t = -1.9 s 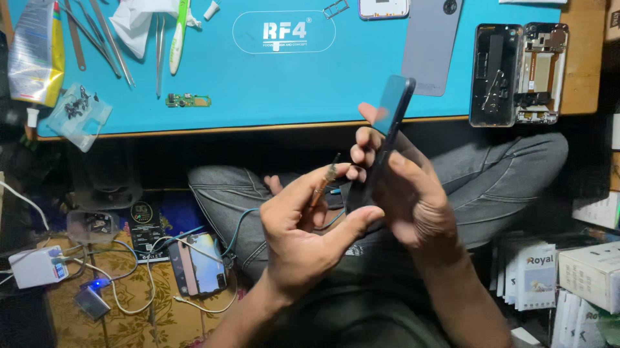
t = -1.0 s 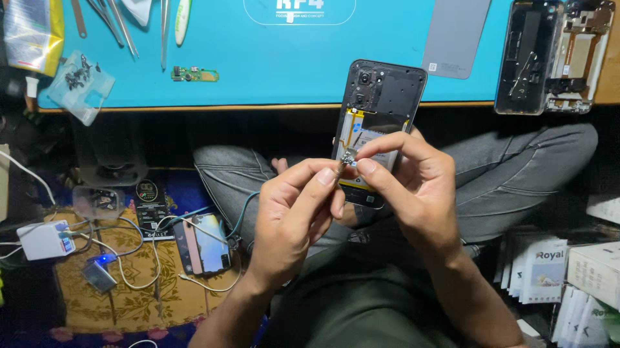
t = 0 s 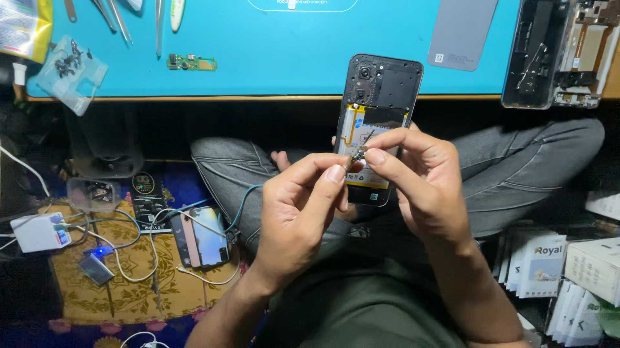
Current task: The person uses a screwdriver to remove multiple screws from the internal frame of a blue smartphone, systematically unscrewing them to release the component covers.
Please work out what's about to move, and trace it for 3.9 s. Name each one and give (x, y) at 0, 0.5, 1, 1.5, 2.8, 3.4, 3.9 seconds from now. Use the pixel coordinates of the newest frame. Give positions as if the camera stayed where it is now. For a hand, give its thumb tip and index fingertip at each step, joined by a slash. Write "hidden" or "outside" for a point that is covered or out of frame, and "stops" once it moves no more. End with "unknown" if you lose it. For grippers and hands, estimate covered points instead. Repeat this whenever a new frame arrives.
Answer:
blue smartphone with exposed battery: (377, 128) (384, 124) (383, 128) (396, 132) (400, 122) (403, 120) (403, 117)
copper-handled precision screwdriver: (346, 168) (349, 167) (353, 179) (349, 174) (371, 146) (377, 140) (367, 148)
left hand: (340, 171)/(356, 166) (340, 172)/(354, 166) (345, 184)/(358, 174) (346, 183)/(351, 164) (372, 155)/(371, 146) (377, 145)/(377, 144) (387, 147)/(372, 117)
right hand: (373, 156)/(368, 150) (383, 148)/(378, 149) (393, 148)/(386, 148) (394, 147)/(476, 77) (395, 138)/(415, 103) (399, 134)/(416, 98) (400, 132)/(416, 100)

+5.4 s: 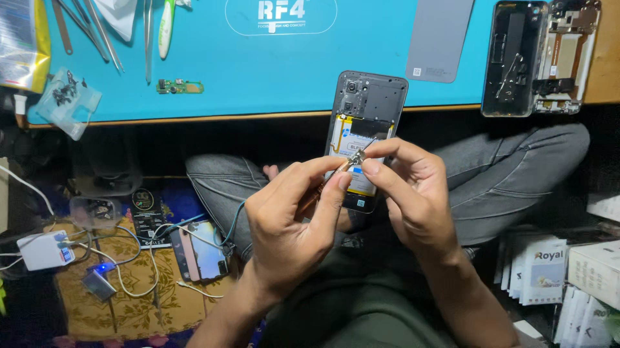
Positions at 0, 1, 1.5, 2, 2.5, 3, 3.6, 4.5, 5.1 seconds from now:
copper-handled precision screwdriver: (341, 170) (335, 187) (336, 186) (350, 173) (352, 170) (350, 159) (352, 157) (357, 152) (346, 172)
left hand: (344, 174)/(344, 162) (336, 191)/(338, 180) (337, 190)/(336, 179) (343, 183)/(348, 162) (349, 177)/(351, 162) (338, 175)/(348, 169) (352, 165)/(351, 159) (351, 158)/(359, 163) (343, 177)/(350, 169)
right hand: (369, 164)/(364, 158) (382, 156)/(372, 153) (379, 158)/(371, 154) (369, 170)/(402, 109) (369, 168)/(397, 111) (373, 165)/(393, 112) (374, 163)/(394, 108) (373, 164)/(407, 100) (375, 163)/(373, 164)

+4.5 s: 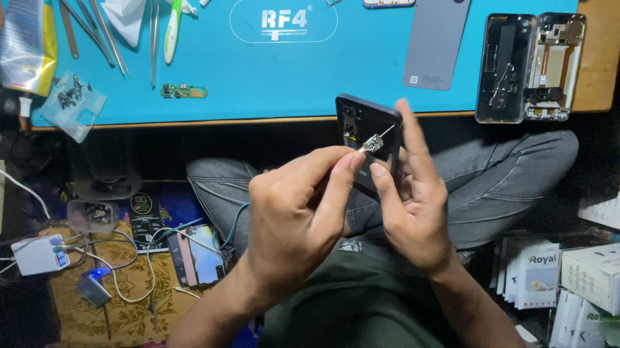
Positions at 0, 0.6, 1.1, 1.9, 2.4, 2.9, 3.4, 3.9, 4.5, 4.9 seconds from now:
blue smartphone with exposed battery: (369, 145) (367, 145) (371, 144) (379, 140) (375, 144) (380, 150) (378, 146) (381, 145) stops
copper-handled precision screwdriver: (358, 153) (348, 172) (343, 181) (344, 187) (347, 186) (357, 159) (348, 157) (341, 163) (341, 160) (351, 146)
left hand: (353, 159)/(360, 163) (345, 177)/(351, 169) (340, 186)/(347, 175) (345, 192)/(347, 183) (350, 192)/(349, 181) (353, 168)/(357, 149) (355, 170)/(340, 127) (360, 164)/(329, 112) (362, 160)/(346, 126) (344, 149)/(361, 164)
right hand: (373, 166)/(405, 104) (375, 165)/(373, 166) (392, 158)/(383, 156) (390, 160)/(383, 157) (385, 165)/(377, 163) (381, 171)/(407, 120) (380, 169)/(398, 122) stops

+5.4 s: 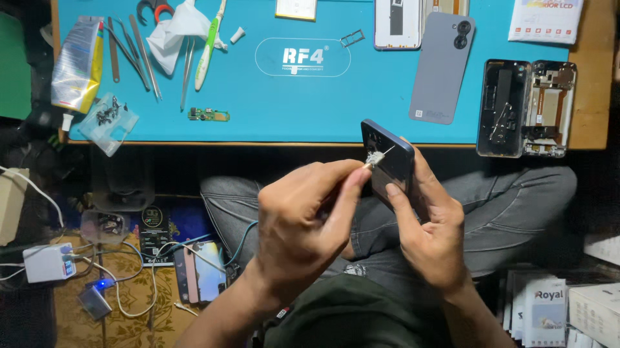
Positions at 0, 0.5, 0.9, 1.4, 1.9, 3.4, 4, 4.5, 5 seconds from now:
blue smartphone with exposed battery: (389, 168) (394, 171) (386, 199) (368, 214) (368, 217) (371, 133) (367, 135) (366, 138) (371, 153)
copper-handled precision screwdriver: (362, 169) (367, 173) (300, 174) (303, 180) (314, 175) (326, 112) (321, 110) (317, 114) (320, 127)
left hand: (363, 173)/(366, 174) (373, 176)/(377, 170) (332, 183)/(337, 174) (333, 193)/(336, 188) (342, 187)/(332, 202) (352, 124)/(348, 118) (344, 122)/(343, 119) (340, 123)/(340, 121) (349, 139)/(344, 135)
right hand: (388, 190)/(405, 146) (394, 189)/(408, 145) (398, 205)/(407, 148) (375, 219)/(389, 161) (367, 215)/(383, 166) (356, 135)/(386, 100) (359, 134)/(385, 97) (357, 139)/(385, 98) (357, 157)/(391, 114)

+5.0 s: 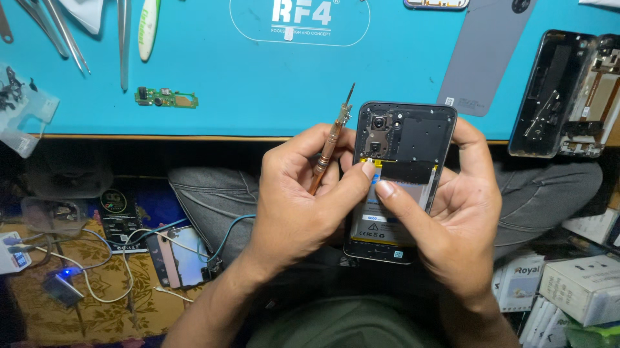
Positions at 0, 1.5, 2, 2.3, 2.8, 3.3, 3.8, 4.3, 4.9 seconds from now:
blue smartphone with exposed battery: (400, 182) (404, 202) (405, 200) (407, 201) (409, 197) (408, 202) (412, 197) (421, 178) (422, 186)
copper-handled precision screwdriver: (331, 141) (339, 150) (342, 152) (344, 153) (347, 160) (335, 161) (279, 78) (358, 197) (357, 209)
left hand: (372, 163)/(364, 154) (359, 165)/(372, 154) (365, 168)/(375, 159) (367, 170)/(377, 158) (368, 172)/(381, 160) (323, 170)/(356, 147) (273, 91)/(280, 64) (350, 205)/(362, 192) (349, 215)/(358, 201)
right hand: (381, 187)/(429, 125) (400, 192)/(402, 128) (398, 194)/(415, 129) (400, 195)/(414, 132) (398, 198)/(436, 131) (400, 206)/(438, 139) (414, 198)/(439, 137) (419, 185)/(439, 138) (415, 198)/(442, 152)

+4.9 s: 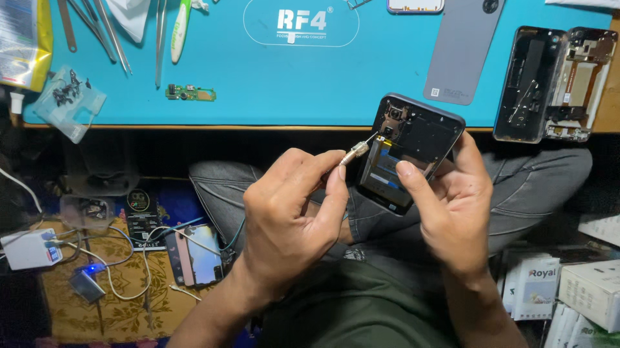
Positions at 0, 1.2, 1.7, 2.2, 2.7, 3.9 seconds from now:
blue smartphone with exposed battery: (408, 155) (412, 101) (417, 101) (423, 106) (416, 127) (398, 155)
copper-handled precision screwdriver: (345, 161) (346, 110) (358, 101) (349, 108) hidden (373, 133)
left hand: (339, 168)/(345, 154) (355, 124)/(343, 95) (356, 108)/(340, 132) (358, 118)/(345, 117) (300, 62)/(288, 67) (367, 144)/(374, 138)
right hand: (402, 165)/(424, 123) (407, 108)/(429, 59) (410, 109)/(434, 61) (416, 107)/(438, 57) (417, 126)/(431, 83) (400, 160)/(408, 110)

